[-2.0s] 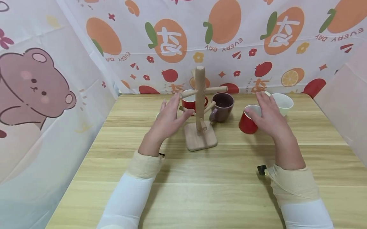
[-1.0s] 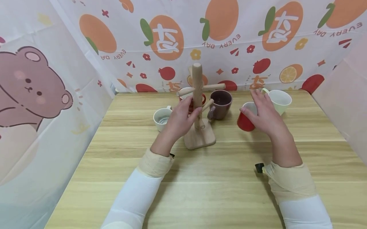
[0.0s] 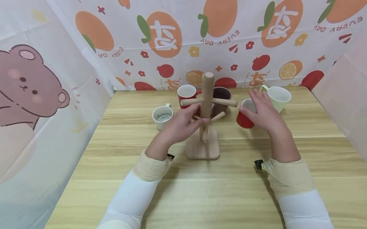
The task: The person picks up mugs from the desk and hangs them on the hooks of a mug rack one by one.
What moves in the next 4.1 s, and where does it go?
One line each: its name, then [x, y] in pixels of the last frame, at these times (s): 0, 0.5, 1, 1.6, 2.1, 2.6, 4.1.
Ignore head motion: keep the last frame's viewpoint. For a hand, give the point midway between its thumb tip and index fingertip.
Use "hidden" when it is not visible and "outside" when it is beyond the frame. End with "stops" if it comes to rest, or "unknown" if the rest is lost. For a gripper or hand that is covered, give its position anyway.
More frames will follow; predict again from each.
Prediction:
red mug: [246, 115] [246, 115] [246, 115] [245, 117] [254, 106] [274, 96] [221, 157]
left hand: [199, 115] [198, 119] [198, 119] [199, 119] [185, 118] [175, 136] [199, 144]
right hand: [235, 99] [234, 104] [231, 106] [232, 109] [248, 100] [270, 91] [222, 170]

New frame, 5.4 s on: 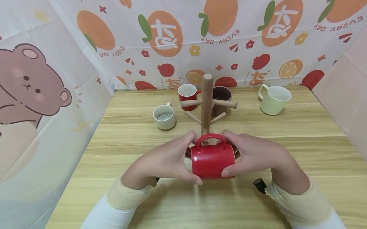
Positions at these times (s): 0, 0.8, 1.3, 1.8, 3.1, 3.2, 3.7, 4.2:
red mug: [213, 160] [206, 153] [205, 148] stops
left hand: [193, 164] [188, 156] [188, 150] [188, 149] [191, 146] [191, 144] [195, 126] [200, 127]
right hand: [210, 159] [203, 152] [202, 147] stops

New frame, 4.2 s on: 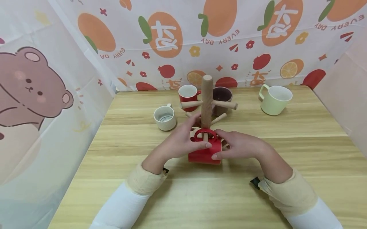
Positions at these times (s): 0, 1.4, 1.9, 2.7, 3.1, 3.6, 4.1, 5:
red mug: [205, 151] [205, 150] [204, 151] [203, 151] [200, 151] [197, 150] [194, 147] [188, 142]
left hand: [200, 127] [200, 127] [200, 129] [199, 129] [197, 132] [192, 129] [189, 127] [182, 124]
right hand: [202, 146] [200, 94] [184, 96] [187, 100] [186, 99] [187, 99] [189, 102] [193, 108]

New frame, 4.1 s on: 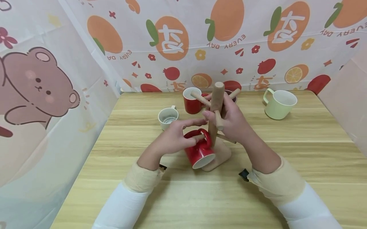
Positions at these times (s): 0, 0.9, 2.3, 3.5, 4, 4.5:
red mug: [199, 150] [193, 144] [195, 151] stops
left hand: [195, 130] [188, 127] [204, 131] stops
right hand: [196, 106] [200, 112] [202, 112] [216, 108] [244, 87] [251, 91]

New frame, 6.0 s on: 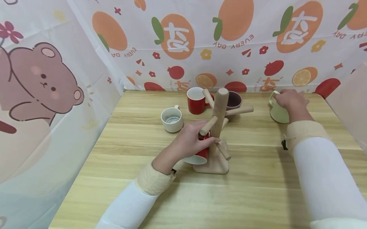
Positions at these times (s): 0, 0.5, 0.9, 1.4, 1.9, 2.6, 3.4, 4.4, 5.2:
pale green ribbed mug: [280, 111] [279, 112] [281, 113] [281, 116] hidden [308, 131] [272, 174] [265, 179] [251, 178]
left hand: [206, 138] [205, 138] [205, 138] [206, 137] [202, 131] [164, 118] [239, 193] [239, 181] [226, 186]
right hand: [269, 93] [269, 93] [269, 95] [275, 94] [278, 92] [307, 112] [282, 170] [256, 177] [239, 173]

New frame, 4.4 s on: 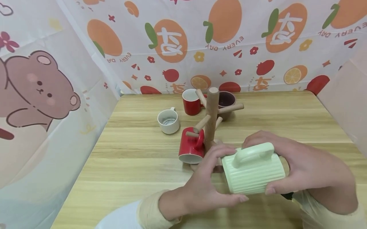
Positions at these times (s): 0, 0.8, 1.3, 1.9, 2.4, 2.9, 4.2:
pale green ribbed mug: [253, 170] [241, 172] [232, 167] [225, 164] [223, 161] stops
left hand: [231, 175] [222, 183] [208, 184] [200, 182] [199, 178] [199, 177] [199, 135]
right hand: [248, 171] [233, 170] [223, 164] [215, 158] [212, 151] [210, 148] [209, 149]

